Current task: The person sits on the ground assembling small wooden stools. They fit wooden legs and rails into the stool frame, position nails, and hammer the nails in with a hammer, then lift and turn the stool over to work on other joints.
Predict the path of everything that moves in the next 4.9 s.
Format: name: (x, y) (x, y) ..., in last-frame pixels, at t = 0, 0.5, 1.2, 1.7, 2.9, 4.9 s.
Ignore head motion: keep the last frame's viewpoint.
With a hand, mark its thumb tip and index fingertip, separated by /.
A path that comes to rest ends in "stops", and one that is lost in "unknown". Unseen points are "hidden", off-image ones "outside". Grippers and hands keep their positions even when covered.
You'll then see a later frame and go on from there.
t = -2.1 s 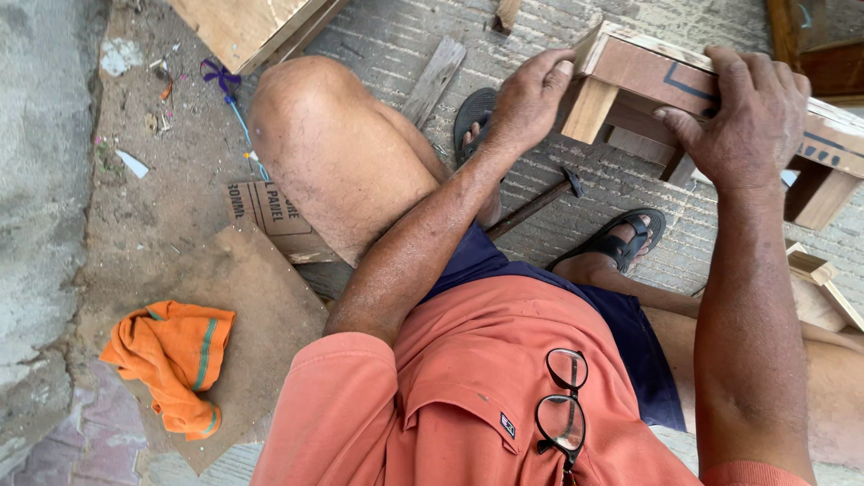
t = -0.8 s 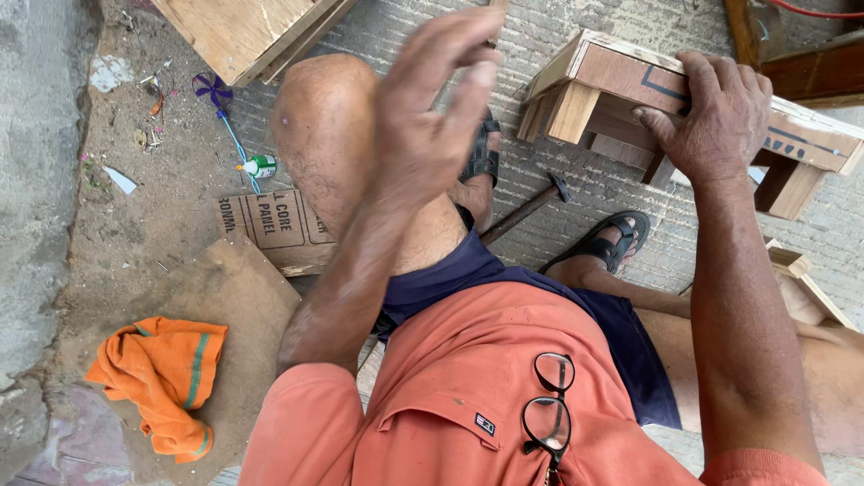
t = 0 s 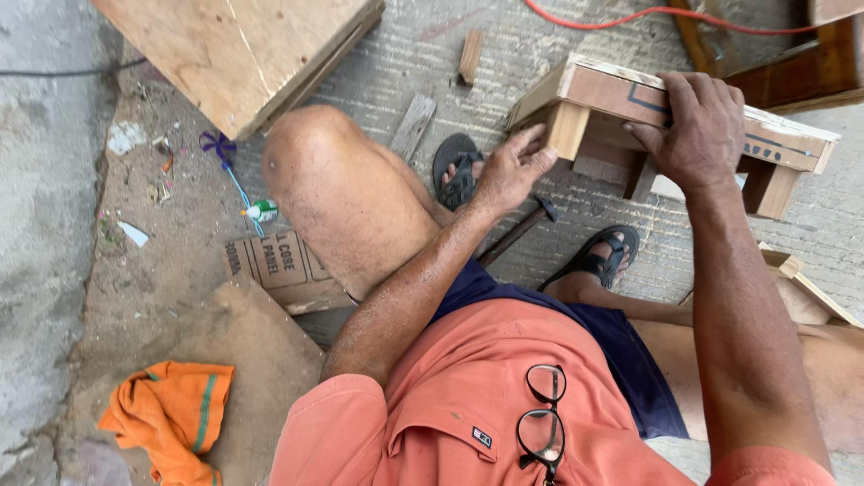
wooden stool frame with legs: (661, 128) (705, 126) (740, 145) (739, 151) (748, 168) (733, 147)
hammer with wooden handle: (517, 232) (517, 232) (540, 218) (579, 147) (654, 115) (541, 235)
left hand: (554, 153)/(539, 125) (444, 151)/(445, 122) (540, 238)/(529, 223) (557, 155)/(571, 156) (643, 116)/(627, 120) (371, 181)/(367, 187)
right hand: (631, 134)/(668, 89) (734, 152)/(789, 118) (726, 160)/(800, 130) (720, 161)/(792, 138) (708, 160)/(784, 138) (768, 165)/(828, 121)

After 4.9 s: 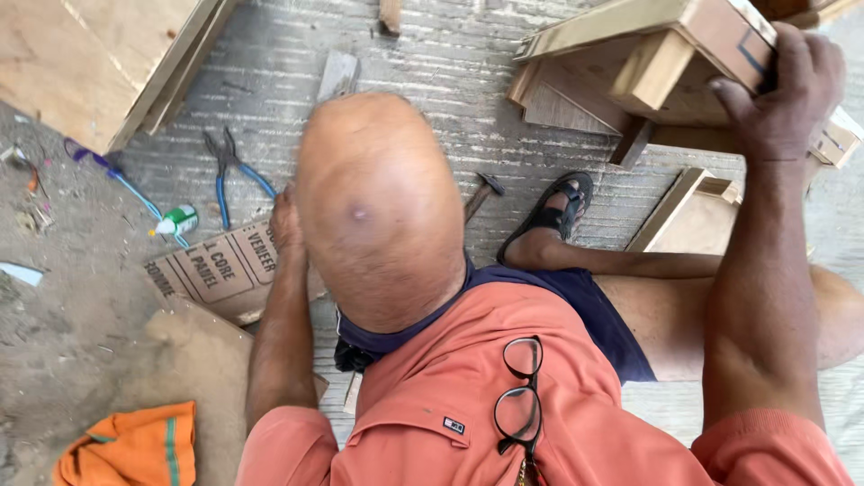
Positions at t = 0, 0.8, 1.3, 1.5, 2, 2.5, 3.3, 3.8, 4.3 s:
wooden stool frame with legs: (682, 81) (668, 88) (647, 88) (673, 91) (681, 85) (687, 76) (671, 85) (675, 108) (652, 93)
weathered grey wood plank: (337, 78) (456, 104) (494, 120) (504, 111) (580, 101) (557, 87) (542, 74) (518, 104) (518, 104)
left hand: (296, 166)/(292, 170) (417, 101)/(440, 64) (506, 134)/(510, 40) (518, 149)/(501, 79) (567, 137)/(556, 87) (573, 114)/(550, 61) (551, 93)/(532, 61) (561, 69)/outside (577, 45)/(576, 5)
right hand: (717, 98)/(777, 46) (617, 63)/(669, 23) (604, 54)/(646, 21) (612, 60)/(662, 10) (651, 58)/(672, 4) (704, 62)/outside (674, 88)/(693, 21) (667, 90)/(685, 49) (677, 92)/(694, 60)

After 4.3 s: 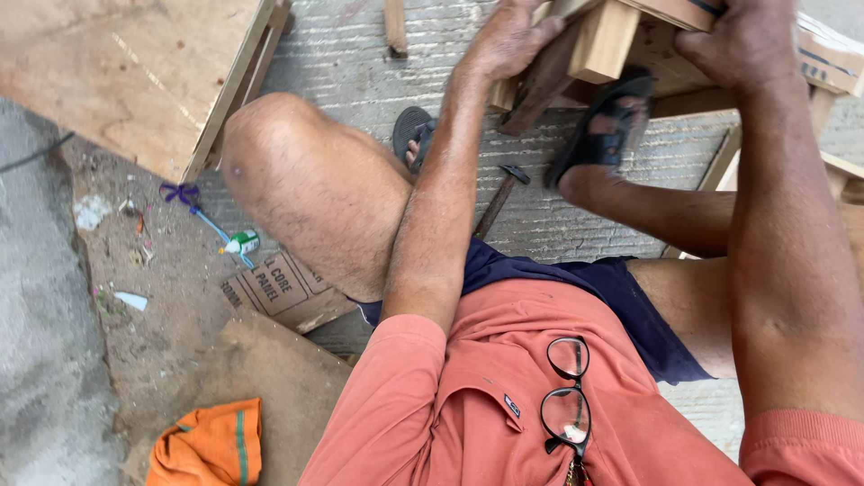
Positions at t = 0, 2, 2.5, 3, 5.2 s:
wooden stool frame with legs: (661, 47) hidden (626, 42) (586, 33) (621, 83)
left hand: (569, 19)/outside (351, 159)/(344, 159) (357, 154)/(348, 156) (357, 96)/(354, 85) outside

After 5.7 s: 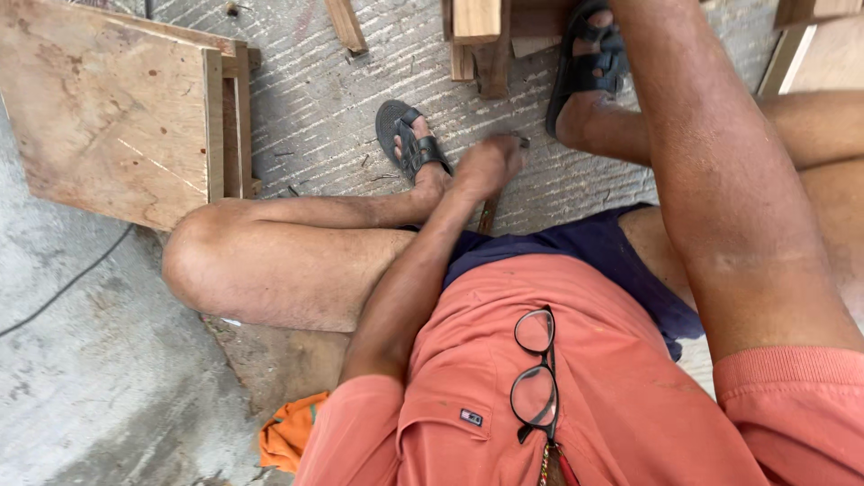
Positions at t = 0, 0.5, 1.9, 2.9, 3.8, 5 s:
hammer with wooden handle: (491, 200) (504, 162) outside outside outside (418, 97)
left hand: (526, 155)/(518, 144) (511, 180)/(500, 160) (389, 98)/outside (373, 115)/(336, 15) (304, 110)/outside (313, 244)/(291, 219)

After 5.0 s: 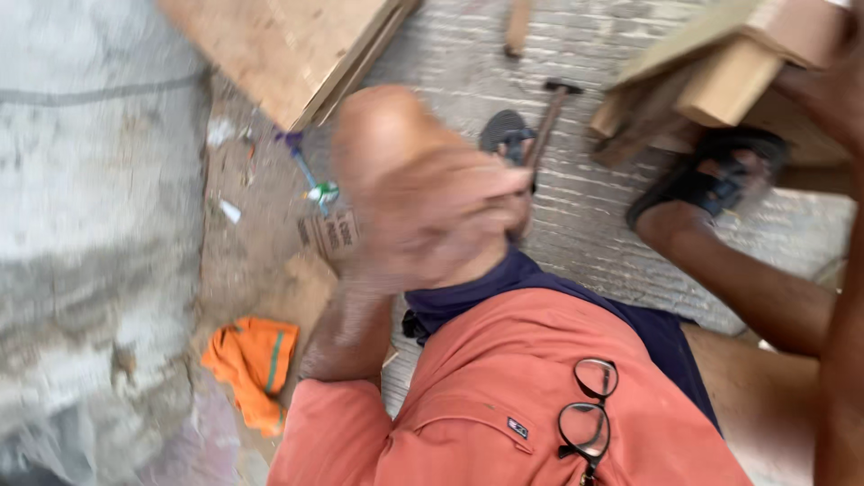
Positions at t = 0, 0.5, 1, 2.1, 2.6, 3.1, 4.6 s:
wooden stool frame with legs: hidden hidden (760, 57) outside outside outside outside
hammer with wooden handle: (545, 132) (545, 132) (545, 132) (545, 132) (545, 132) (545, 132) (775, 24)
left hand: (485, 213)/(490, 183) (438, 151)/(435, 149) (463, 140)/(462, 137) outside (760, 3)/outside (763, 7)/outside (670, 123)/(682, 43)

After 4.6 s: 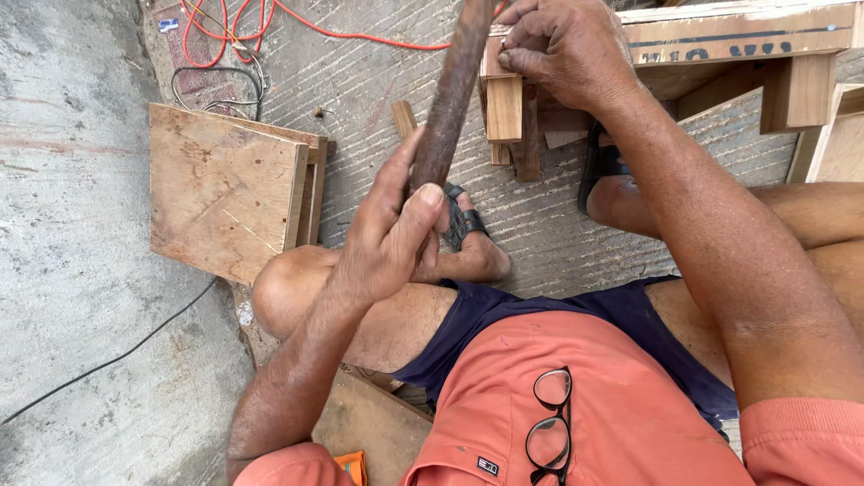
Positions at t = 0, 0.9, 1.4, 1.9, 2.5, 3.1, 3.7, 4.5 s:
wooden stool frame with legs: (661, 68) (644, 70) (666, 64) (661, 66) (665, 65) stops
hammer with wooden handle: (452, 94) (425, 158) (386, 108) (435, 100) (52, 272) (415, 73) (407, 62) (437, 75)
left hand: (435, 188)/(426, 126) (464, 123)/(441, 111) (413, 145)/(411, 150) (406, 185)/(407, 154) (315, 229)/(295, 148) (393, 183)/(392, 176) (359, 157)/(333, 115) (385, 138)/(374, 126)
right hand: (507, 58)/(519, 56) (514, 58)/(525, 45) (510, 84)/(517, 13) (509, 90)/(536, 26) stops

